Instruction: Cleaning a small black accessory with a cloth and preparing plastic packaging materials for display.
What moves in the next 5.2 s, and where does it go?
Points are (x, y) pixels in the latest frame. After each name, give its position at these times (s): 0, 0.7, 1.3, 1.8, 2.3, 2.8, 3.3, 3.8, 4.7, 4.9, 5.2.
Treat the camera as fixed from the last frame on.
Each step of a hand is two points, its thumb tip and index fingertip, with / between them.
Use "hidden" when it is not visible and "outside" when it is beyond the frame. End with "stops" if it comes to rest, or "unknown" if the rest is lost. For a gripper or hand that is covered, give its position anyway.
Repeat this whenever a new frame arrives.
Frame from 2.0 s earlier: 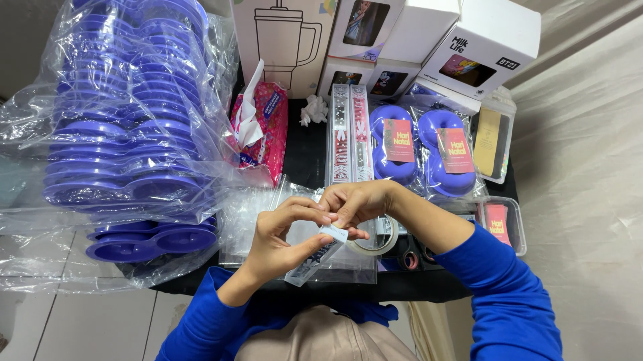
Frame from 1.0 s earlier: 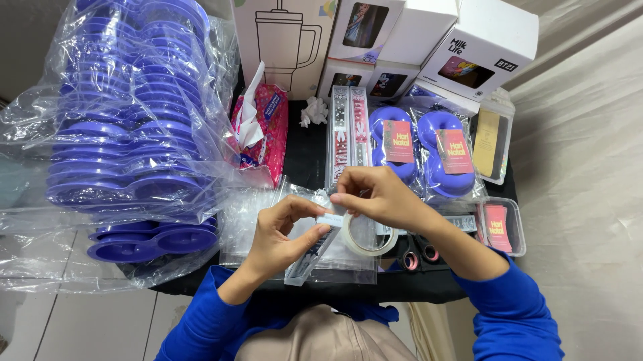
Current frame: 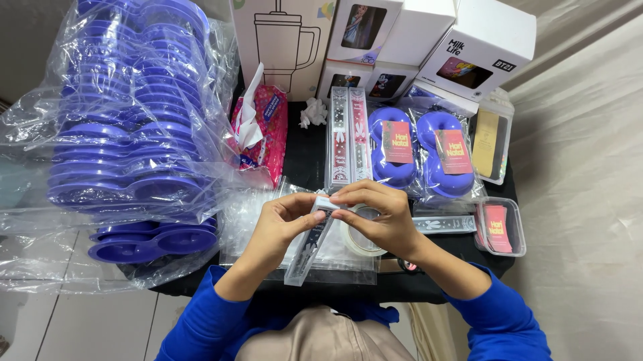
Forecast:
slim clear box with dark rabbit pattern: (308, 245) (307, 242) (307, 238) (306, 237) (304, 239) (300, 235) (304, 229) (310, 235) (378, 137) (367, 133) (362, 133)
left hand: (328, 215)/(329, 199) (324, 212)/(324, 201) (321, 204)/(321, 190) (315, 196)/(316, 188) (318, 199)/(317, 182) (311, 191)/(308, 179) (301, 181)/(306, 164) (307, 184)/(310, 171) (337, 123)/(326, 122) (360, 114)/(341, 119) (370, 113)/(343, 116)
right hand: (331, 211)/(332, 202) (329, 212)/(328, 201) (329, 205)/(330, 187) (325, 205)/(330, 183) (324, 208)/(327, 189) (312, 228)/(316, 185) (315, 216)/(319, 169) (318, 215)/(320, 179) (378, 140)/(385, 126) (370, 137)/(373, 125) (367, 136)/(367, 124)

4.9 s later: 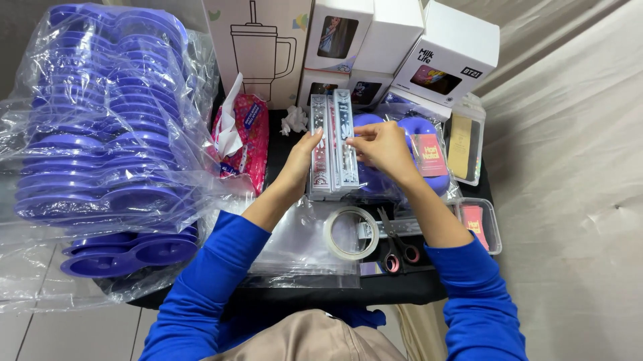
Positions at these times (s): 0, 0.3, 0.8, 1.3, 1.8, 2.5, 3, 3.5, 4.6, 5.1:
roll of clear tape: (351, 233) (351, 233) (351, 233) (351, 233) (351, 229) (286, 174) (280, 149) (279, 139) stops
black and pink scissors: (394, 243) (394, 243) (394, 243) (394, 244) (395, 244) (320, 231) (291, 177) hidden (275, 173) (275, 173)
left hand: (336, 120)/(320, 126) (345, 119)/(321, 122) (329, 143)/(305, 133) (309, 278)/(311, 270) (342, 258)/(349, 239) (280, 200)/(281, 193) (277, 172)/(281, 162) (280, 229)/(277, 204) (254, 250)/(239, 237) (244, 261)/(227, 243)
right hand: (349, 143)/(352, 131) (346, 142)/(346, 129) (364, 140)/(365, 129) (392, 264)/(402, 250) (398, 262)/(404, 242) (324, 247)/(328, 235) (300, 197)/(296, 197) (283, 188)/(282, 188) (347, 253)/(361, 246) (336, 248)/(350, 242)

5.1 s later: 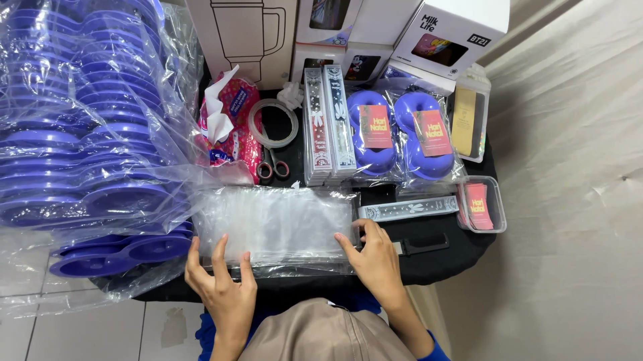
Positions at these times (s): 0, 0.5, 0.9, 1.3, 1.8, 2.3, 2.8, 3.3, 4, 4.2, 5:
stack of clear plastic bags: (276, 230) (290, 229) (294, 231) stops
slim clear box with pale rabbit pattern: (408, 209) (408, 209) (411, 210) (415, 207) (319, 215) stops
black folding comb with mirror: (404, 247) (404, 247) (404, 247) (404, 247) (404, 247) (389, 255) (474, 233) (245, 257) (241, 261) (227, 250) (271, 261)
crumpled white tissue: (290, 95) (290, 95) (290, 95) (290, 95) (290, 95) (290, 95) (290, 95) (290, 95) (268, 79) (302, 69) (301, 199)
left hand: (243, 254)/(224, 238) (256, 262)/(248, 246) (254, 261)/(251, 251) (251, 260)/(247, 251) (300, 256)/(306, 241) (295, 258)/(300, 238) (296, 260)/(305, 247) (275, 242)/(275, 213) (268, 237)/(265, 217) (270, 233)/(254, 198) (302, 249)/(299, 213)
right hand: (338, 237)/(353, 230) (347, 234)/(359, 218) (403, 226)/(396, 203) (416, 220)/(421, 198) (303, 221)/(297, 200) (413, 263)/(412, 244) (495, 246)/(502, 244) (285, 256)/(281, 252) (279, 69)/(293, 69) (329, 89)/(345, 80) (316, 202)/(316, 193)

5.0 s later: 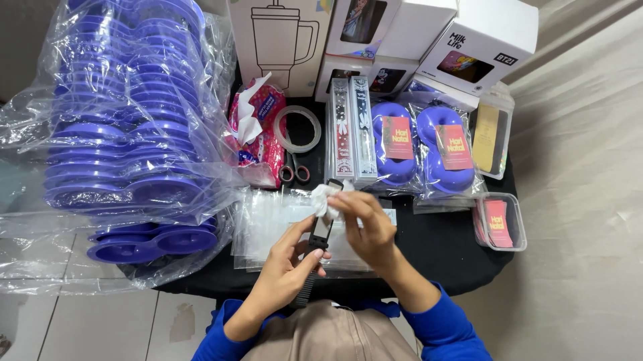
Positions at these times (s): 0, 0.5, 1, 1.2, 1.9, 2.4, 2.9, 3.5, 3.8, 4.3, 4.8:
black folding comb with mirror: (318, 244) (308, 231) (315, 235) (308, 232) (310, 233) (312, 232) (317, 233) (316, 231) (315, 233) stops
crumpled white tissue: (327, 200) (303, 225) (328, 176) (301, 216) (383, 161) (313, 211) (324, 199) (324, 202) (324, 200) (318, 217) (315, 219)
left hand: (321, 250)/(321, 214) (314, 234)/(309, 203) (319, 239)/(320, 206) (311, 231)/(318, 210) (314, 236)/(311, 202) (317, 231)/(319, 206) (321, 238)/(324, 208) (318, 236)/(323, 206) (318, 238)/(320, 206) (313, 236)/(312, 206) (314, 237)/(314, 206)
right hand: (338, 205)/(340, 196) (321, 231)/(317, 222) (345, 179)/(345, 167) (322, 220)/(315, 210) (394, 161)/(403, 155) (331, 214)/(325, 207) (339, 203)/(335, 199) (339, 202)/(336, 199) (340, 201)/(336, 197) (334, 219)/(328, 212) (334, 225)/(328, 217)

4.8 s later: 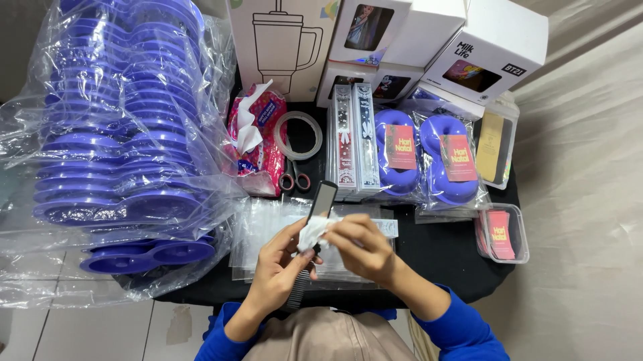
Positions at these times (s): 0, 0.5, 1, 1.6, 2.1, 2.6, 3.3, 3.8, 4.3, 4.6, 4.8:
black folding comb with mirror: (309, 248) (309, 241) (306, 243) (312, 248) (310, 243) (315, 244) (309, 243) (308, 243) (315, 241) (317, 243) (324, 243)
crumpled white tissue: (314, 233) (326, 196) (322, 213) (329, 205) (323, 217) (348, 173) (335, 181) (332, 192) (323, 207) (328, 221) (339, 222)
left hand: (313, 251)/(313, 219) (314, 244)/(310, 211) (309, 246)/(307, 212) (316, 250)/(319, 218) (313, 245)/(314, 212) (318, 249)/(319, 214) (313, 246)/(313, 213) (312, 247)/(313, 214) (312, 236)/(319, 230) (308, 254)/(322, 245) (320, 251)/(335, 263)
right hand: (334, 241)/(328, 233) (333, 212)/(324, 204) (324, 233)/(317, 226) (334, 227)/(330, 227) (327, 228)/(316, 226) (341, 187)/(339, 184) (333, 196)/(328, 193) (340, 206)/(329, 201) (338, 212)/(331, 195) (330, 236)/(332, 198) (338, 215)/(347, 178)

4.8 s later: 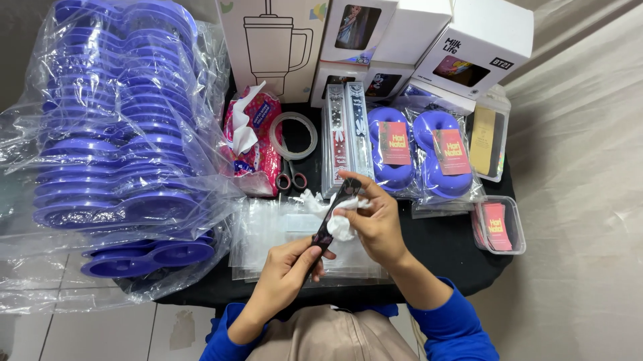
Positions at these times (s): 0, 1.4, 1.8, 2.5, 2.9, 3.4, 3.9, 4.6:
black folding comb with mirror: (321, 239) (319, 223) (326, 223) (326, 229) (322, 225) (319, 225) (317, 223) (325, 228)
crumpled white tissue: (336, 218) (313, 221) (321, 218) (331, 207) (320, 225) (312, 226) (308, 226) (330, 196)
left hand: (317, 247)/(333, 259) (308, 236)/(316, 255) (319, 235)/(326, 253) (320, 238)/(333, 243) (312, 237)/(322, 258) (310, 240)/(321, 260) (307, 239)/(319, 256) (318, 239)/(334, 244)
right hand: (334, 211)/(341, 174) (311, 217)/(332, 180) (331, 207)/(355, 175) (334, 200)/(363, 154) (317, 220)/(338, 185) (310, 222)/(322, 184) (308, 224)/(323, 189) (336, 192)/(355, 148)

